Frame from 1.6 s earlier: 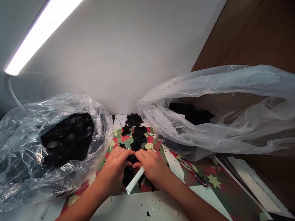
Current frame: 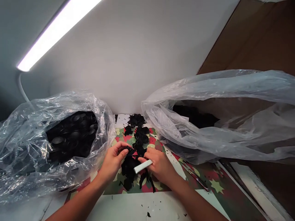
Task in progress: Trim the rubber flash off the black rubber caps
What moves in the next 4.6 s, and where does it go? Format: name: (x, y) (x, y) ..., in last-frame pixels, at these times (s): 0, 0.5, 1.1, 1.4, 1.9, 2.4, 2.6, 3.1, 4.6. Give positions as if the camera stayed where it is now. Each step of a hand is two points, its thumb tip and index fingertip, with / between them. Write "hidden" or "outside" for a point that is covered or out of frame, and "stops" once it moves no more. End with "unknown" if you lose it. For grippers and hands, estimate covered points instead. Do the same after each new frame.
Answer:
white-handled trimming knife: (145, 165) (138, 166) (157, 143) (155, 149) (164, 147) (160, 143) (145, 157) (139, 165) (140, 165)
stack of black rubber caps: (130, 152) (131, 155) (133, 154) (136, 151) (140, 152) (136, 158) (135, 157) (137, 156) (127, 149)
left hand: (132, 149)/(131, 150) (129, 153)/(134, 153) (134, 155)/(136, 152) (139, 157)/(137, 148) (142, 158)/(139, 149) (135, 159)/(142, 155) (133, 159)/(142, 150) (137, 162)/(138, 154) (130, 152)/(129, 148)
right hand: (140, 154)/(146, 165) (137, 151)/(131, 152) (148, 145)/(149, 149) (141, 153)/(140, 153) (145, 150)/(146, 155) (146, 146)/(141, 151) (137, 159)/(137, 155) (138, 160)/(139, 154) (138, 156)/(136, 159)

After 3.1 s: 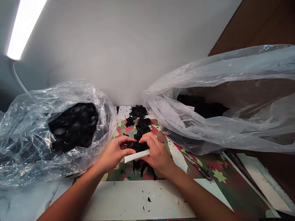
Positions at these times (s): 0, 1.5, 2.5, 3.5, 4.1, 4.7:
white-handled trimming knife: (139, 155) (139, 155) (157, 139) (150, 133) (154, 134) (173, 144)
stack of black rubber caps: (136, 146) (125, 140) (135, 144) (71, 117) hidden hidden
stack of black rubber caps: hidden hidden hidden hidden (142, 141) (134, 145)
left hand: (136, 152)/(137, 144) (128, 142)/(128, 139) (139, 149)/(137, 139) (75, 114)/(77, 113) (140, 143)/(138, 145) (137, 151)/(132, 128)
right hand: (138, 150)/(138, 144) (137, 147)/(136, 149) (140, 142)/(142, 154) (145, 136)/(146, 141) (142, 137)/(149, 142) (160, 137)/(144, 140)

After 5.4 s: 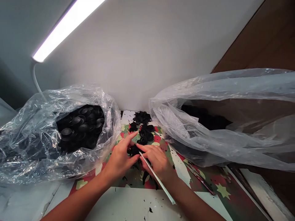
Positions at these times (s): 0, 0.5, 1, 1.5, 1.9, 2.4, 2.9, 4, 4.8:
white-handled trimming knife: (156, 176) (167, 157) (147, 157) (147, 155) (142, 165) (141, 157) (142, 180) (155, 166) (159, 144)
stack of black rubber caps: (134, 150) (139, 146) (141, 147) (141, 148) (138, 153) (135, 151) (137, 154) (141, 152) (141, 149)
left hand: (135, 154)/(138, 133) (137, 142)/(137, 137) (139, 142)/(144, 141) (120, 175)/(131, 167) (138, 159)/(143, 154) (134, 157)/(142, 154) (141, 161)/(139, 158) (143, 152)/(142, 150) (144, 152)/(143, 149)
right hand: (144, 156)/(137, 158) (157, 150)/(158, 154) (143, 151)/(148, 155) (147, 150)/(149, 155) (143, 154)/(144, 160) (143, 154)/(141, 156) (141, 156)/(145, 167) (148, 148)/(143, 147) (157, 139)/(158, 145)

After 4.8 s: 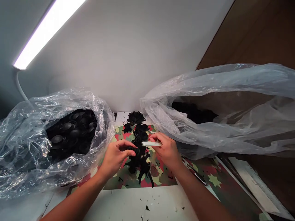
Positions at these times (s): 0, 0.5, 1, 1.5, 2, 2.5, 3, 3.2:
white-handled trimming knife: (152, 144) (151, 143) (155, 142) (140, 163) (136, 159) (139, 159) (136, 182) (139, 186)
stack of black rubber caps: (134, 150) (135, 149) (137, 146) (135, 145) (135, 148) (135, 149) (135, 153) (120, 136)
left hand: (137, 153)/(136, 150) (138, 151)/(136, 145) (139, 146)/(136, 140) (136, 148)/(137, 141) (129, 153)/(139, 140) (136, 153)/(142, 149) (134, 145)/(133, 147) (123, 136)/(124, 135)
right hand: (150, 139)/(151, 145) (139, 144)/(141, 153) (140, 144)/(142, 153) (136, 152)/(138, 160) (137, 150)/(138, 148) (139, 149)/(139, 155) (138, 159)/(141, 170) (138, 161)/(142, 173)

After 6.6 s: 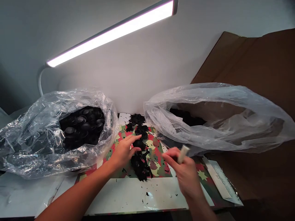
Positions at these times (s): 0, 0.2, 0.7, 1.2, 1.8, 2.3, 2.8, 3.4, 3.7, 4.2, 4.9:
white-handled trimming knife: (183, 155) (229, 191) (212, 196) (192, 203) (138, 151) (142, 151) (151, 138) (154, 137) (156, 136) (149, 138) (146, 142)
stack of black rubber caps: (137, 144) (137, 143) (141, 144) (139, 144) (134, 143) (135, 144) (136, 143) (140, 140) (141, 140) hidden hidden
stack of black rubber caps: hidden hidden hidden hidden hidden hidden hidden hidden hidden (142, 138) (138, 142)
left hand: (138, 148)/(143, 137) (138, 147)/(142, 137) (144, 147)/(144, 141) (140, 144)/(140, 143) (134, 144)/(136, 145) (133, 146)/(137, 147) (138, 145)/(139, 143) (143, 144)/(142, 138) (143, 141)/(141, 137) (134, 140)/(145, 141) (139, 140)/(140, 135)
right hand: (164, 154)/(165, 162) (203, 183)/(201, 189) unknown

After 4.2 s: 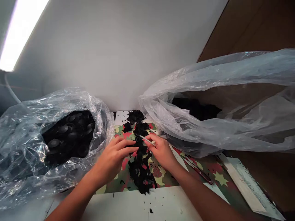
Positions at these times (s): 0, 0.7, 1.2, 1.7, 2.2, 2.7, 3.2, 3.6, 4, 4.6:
white-handled trimming knife: (148, 141) (145, 147) (174, 151) (155, 172) (153, 172) (157, 169) (161, 149) (156, 156) (138, 162) (141, 179)
stack of black rubber caps: (141, 142) (135, 149) (135, 149) (130, 150) (129, 150) (130, 150) (129, 146) (129, 147) (134, 153) (134, 152)
left hand: (128, 150)/(142, 149) (135, 147)/(136, 140) (138, 152)/(136, 144) (134, 152)/(131, 150) (136, 152)/(130, 147) (136, 150)/(134, 150) (135, 151)/(128, 139) (135, 150)/(134, 142) (135, 156)/(143, 152) (139, 151)/(137, 152)
right hand: (147, 140)/(146, 145) (137, 149)/(143, 146) (160, 139)/(145, 145) (139, 153)/(137, 156) (140, 151)/(134, 150) (140, 152)/(137, 155) (151, 145)/(153, 148) (145, 145)/(140, 146) (140, 150)/(140, 158) (140, 156)/(143, 167)

